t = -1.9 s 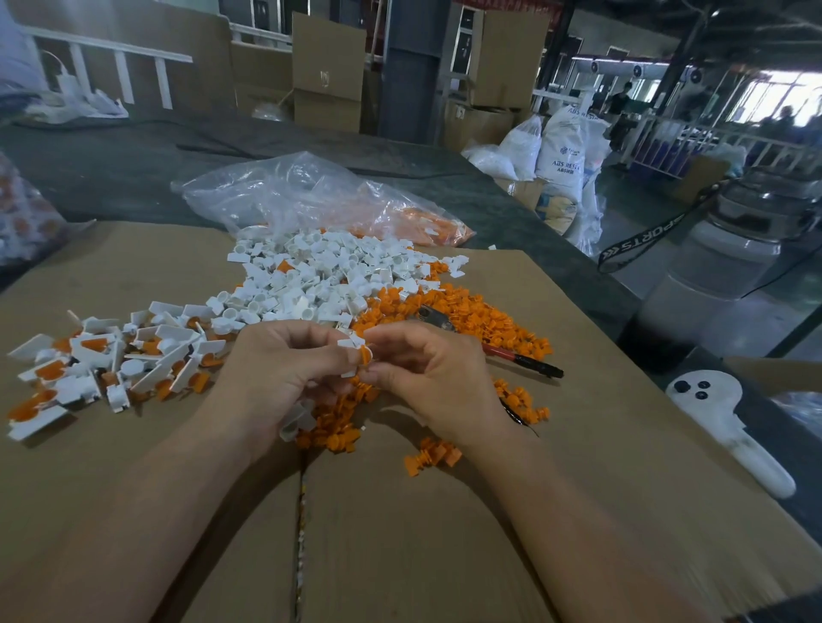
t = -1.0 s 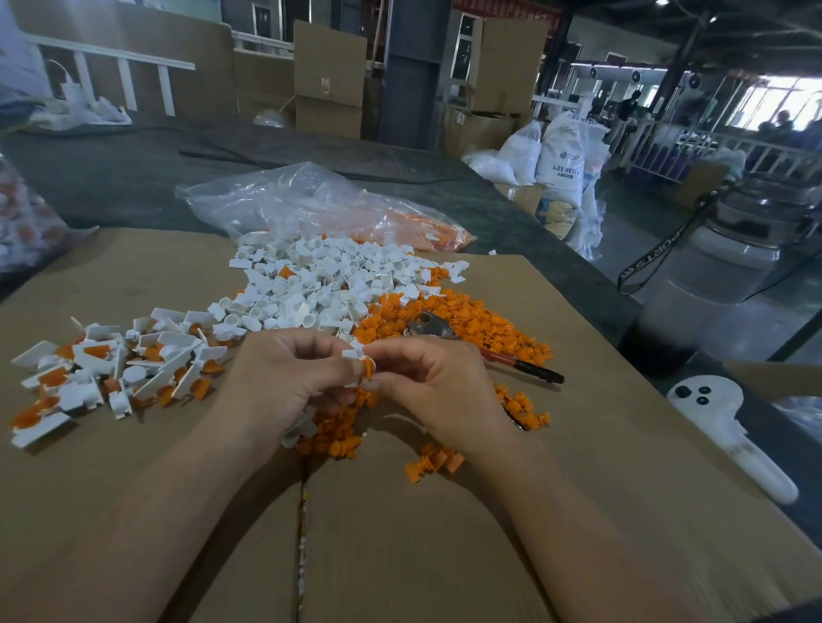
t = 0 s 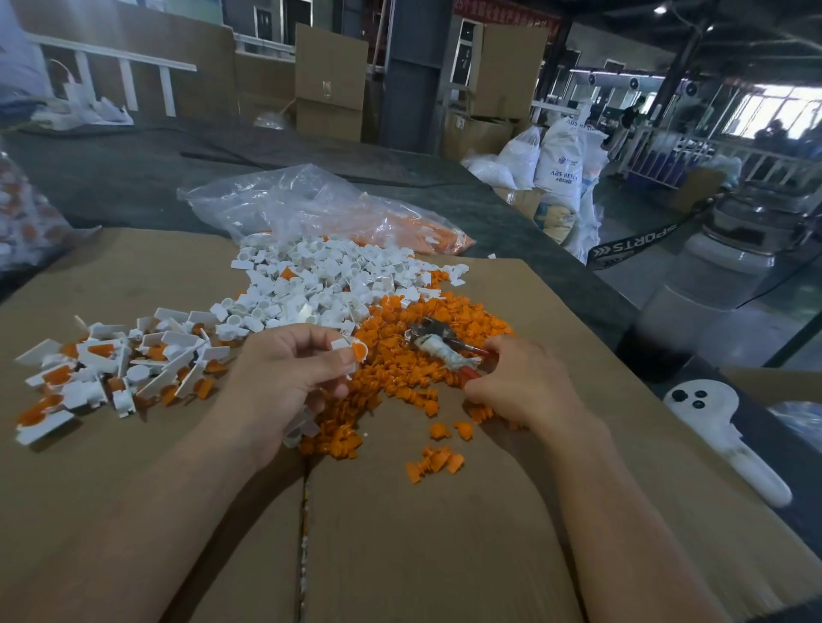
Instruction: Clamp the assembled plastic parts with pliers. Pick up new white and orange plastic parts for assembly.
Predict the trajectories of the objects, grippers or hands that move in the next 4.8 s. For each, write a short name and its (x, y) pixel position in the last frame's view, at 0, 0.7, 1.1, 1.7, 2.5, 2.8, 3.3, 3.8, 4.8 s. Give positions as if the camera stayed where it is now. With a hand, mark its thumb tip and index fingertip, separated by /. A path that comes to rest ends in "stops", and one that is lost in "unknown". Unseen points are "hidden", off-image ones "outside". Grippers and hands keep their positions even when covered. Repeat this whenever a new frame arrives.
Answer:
pliers with red and black handles: (456, 357) (391, 347) (388, 350) (382, 354) (447, 342) (446, 352) (446, 352) (492, 358) (492, 358)
white and orange plastic assembly: (351, 348) (311, 314) (312, 313) (306, 317) (150, 304) hidden hidden hidden hidden
white plastic part: hidden hidden hidden hidden hidden hidden hidden (327, 339) (363, 354)
left hand: (352, 358)/(351, 356) (323, 319)/(319, 318) (325, 314)/(318, 316) (313, 320)/(312, 325) (160, 294)/(196, 303) (228, 293)/(216, 278) (302, 353)/(316, 366) (329, 339)/(336, 317) (363, 368)/(374, 346)
right hand: (463, 390)/(478, 357) (407, 379)/(396, 322) (405, 384)/(392, 342) (401, 384)/(383, 357) (429, 369)/(464, 337) (426, 379)/(464, 340) (421, 358)/(459, 327) (388, 394)/(386, 365) (391, 357)/(370, 339)

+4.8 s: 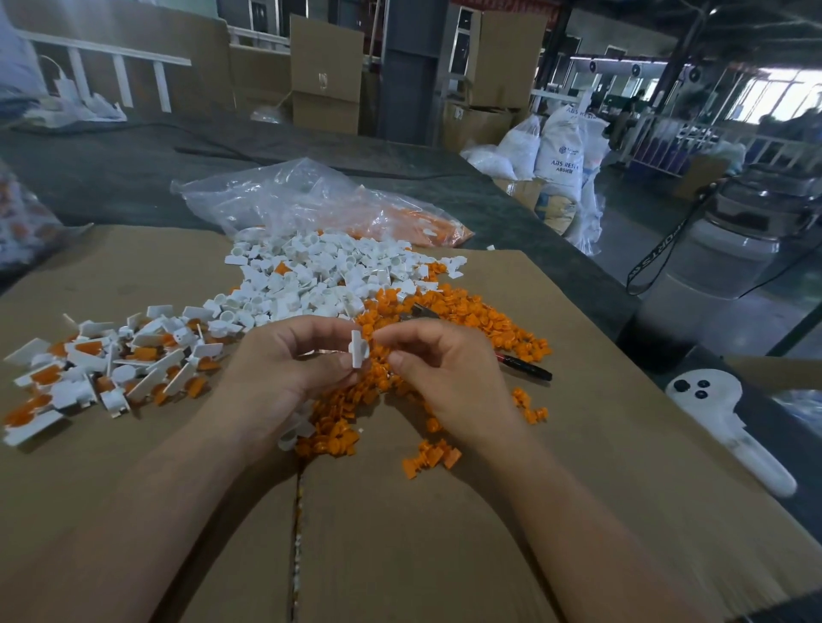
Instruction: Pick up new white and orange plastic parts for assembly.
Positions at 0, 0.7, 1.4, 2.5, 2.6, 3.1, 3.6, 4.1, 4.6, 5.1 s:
orange plastic part: (376, 347) (375, 355) (372, 352) (374, 351) (368, 352) (359, 362) (367, 362) stops
left hand: (357, 363)/(368, 340) (365, 373)/(370, 356) (368, 369)/(366, 356) (367, 360)/(365, 351) (364, 364)/(361, 360) stops
right hand: (385, 351)/(363, 333) (368, 357)/(373, 340) (365, 364)/(360, 331) (362, 363)/(364, 342) (355, 363)/(360, 335) (355, 372)/(346, 339) (369, 356)/(356, 348) (366, 356)/(357, 356) (364, 358)/(352, 356) (376, 347)/(367, 345)

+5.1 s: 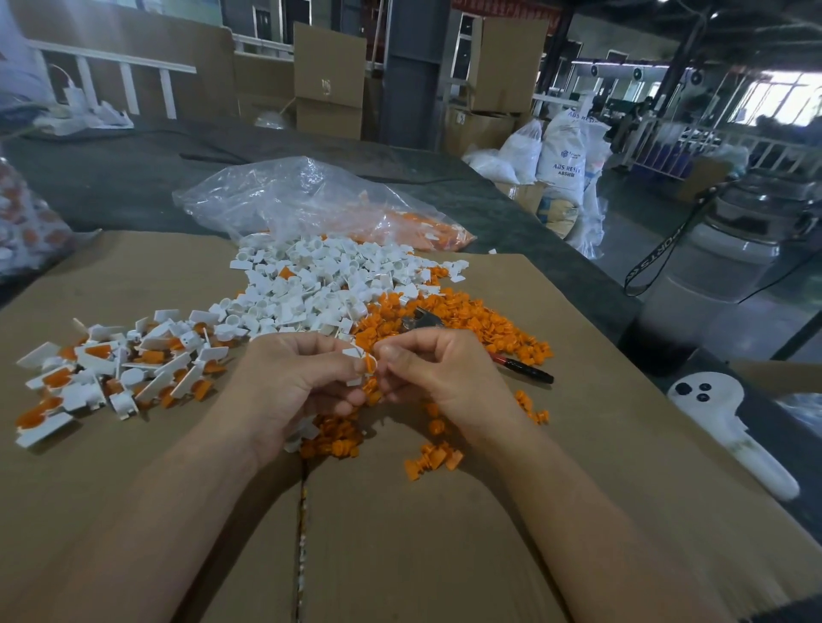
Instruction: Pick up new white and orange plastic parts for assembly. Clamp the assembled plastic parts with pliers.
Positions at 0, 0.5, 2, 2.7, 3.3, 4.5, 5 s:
pliers with red and black handles: (496, 358) (445, 350) (392, 340) (387, 334) (455, 337) (515, 366) (515, 366)
white plastic part: (355, 355) (350, 352) (316, 314) (310, 311) hidden hidden hidden
orange plastic part: (370, 364) (366, 360) (331, 311) (325, 307) hidden hidden hidden
white plastic part: hidden hidden hidden hidden hidden (318, 331) (351, 337)
left hand: (368, 374)/(361, 368) (365, 370)/(359, 361) (334, 315)/(331, 317) (325, 313)/(322, 312) (204, 290)/(215, 291) (314, 330)/(327, 310) (353, 349)/(360, 325)
right hand: (379, 351)/(370, 348) (433, 393)/(473, 349) (394, 366)/(402, 355) (391, 363)/(410, 353) (439, 363)/(478, 329) (401, 375)/(406, 368) (407, 354)/(399, 344)

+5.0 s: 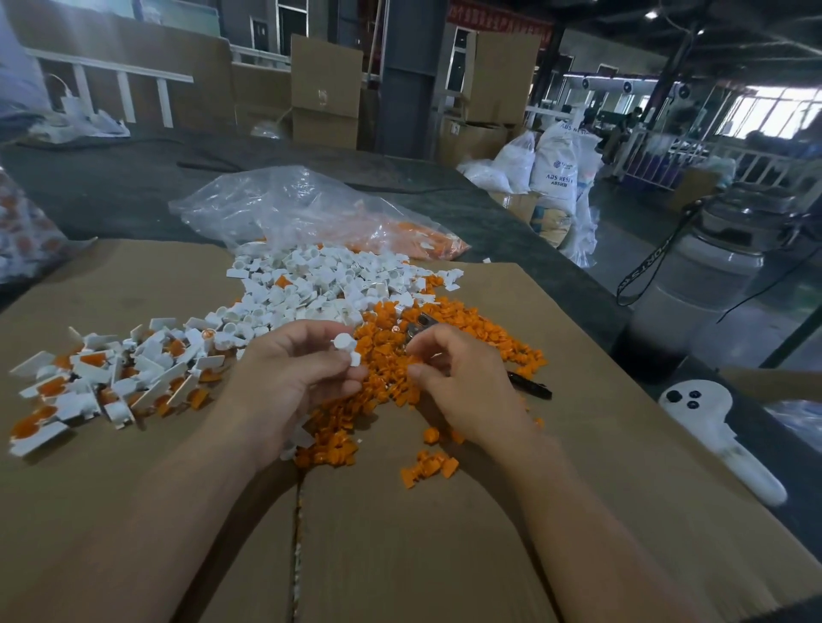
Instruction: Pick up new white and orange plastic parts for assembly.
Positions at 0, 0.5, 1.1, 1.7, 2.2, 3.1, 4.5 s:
white plastic part: (347, 346) (362, 353) (373, 373) (371, 367) (374, 362) (355, 360) (354, 368)
orange plastic part: (414, 360) (385, 357) (385, 366) (386, 366) (389, 362) (372, 369) (372, 380)
left hand: (349, 358)/(356, 334) (359, 354)/(370, 347) (375, 375)/(386, 370) (374, 367)/(391, 362) (375, 368)/(377, 371) (369, 375)/(361, 383) (367, 389)/(365, 387)
right hand: (403, 362)/(395, 353) (379, 358)/(385, 354) (376, 368)/(385, 368) (374, 380)/(369, 337) (379, 378)/(373, 349) (365, 387)/(357, 347) (371, 389)/(359, 360)

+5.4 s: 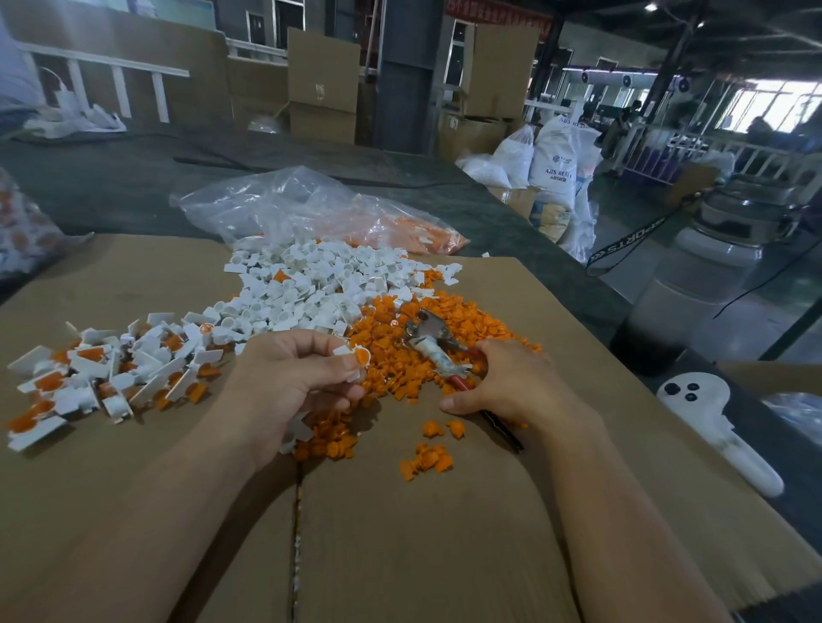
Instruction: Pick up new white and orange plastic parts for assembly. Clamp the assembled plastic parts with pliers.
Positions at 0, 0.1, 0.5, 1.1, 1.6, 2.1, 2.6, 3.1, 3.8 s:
pliers with red and black handles: (450, 358) (450, 356) (454, 321) (398, 337) (395, 345) (388, 350) (407, 332) (455, 336) (451, 349)
white plastic part: (344, 352) (344, 351) (334, 340) (320, 319) (318, 319) (312, 325) (304, 318) (169, 304) hidden
orange plastic part: (361, 357) (359, 355) (350, 343) (338, 319) (334, 317) (328, 323) (318, 310) (150, 301) hidden
left hand: (359, 366)/(356, 366) (358, 365)/(356, 365) (348, 352)/(347, 349) (343, 326)/(338, 320) (338, 329)/(335, 324) (330, 325)/(328, 328) (318, 316)/(320, 320) (164, 301)/(195, 303) (285, 343)/(290, 340)
right hand: (435, 403)/(470, 350) (438, 400)/(470, 353) (470, 348)/(462, 319) (423, 369)/(404, 319) (416, 379)/(414, 369) (394, 373)/(406, 372) (397, 358)/(423, 344) (436, 358)/(476, 335) (429, 371)/(476, 356)

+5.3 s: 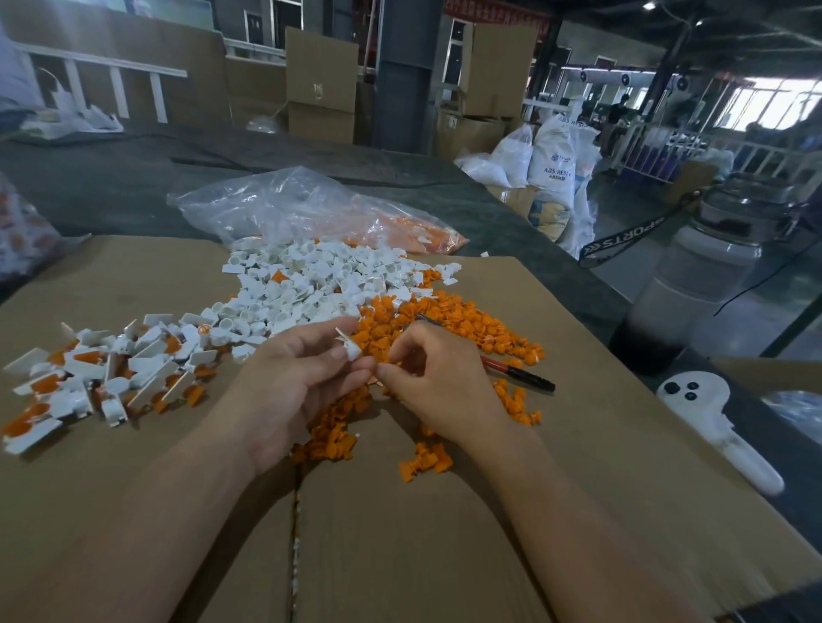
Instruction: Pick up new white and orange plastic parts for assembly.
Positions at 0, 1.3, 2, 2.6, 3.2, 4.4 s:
white plastic part: (348, 344) (354, 342) (368, 359) (369, 366) (360, 358) (352, 348)
orange plastic part: hidden (381, 375) (389, 355) (382, 357) (379, 360) (371, 360)
left hand: (348, 353)/(365, 320) (360, 364)/(365, 323) (372, 383)/(377, 346) (378, 389)/(384, 356) (377, 371)/(379, 354) (366, 357)/(370, 353)
right hand: (371, 361)/(386, 355) (363, 382)/(380, 374) (388, 354)/(382, 345) (377, 356)/(382, 360) (359, 375)/(373, 351) (364, 373)/(358, 329)

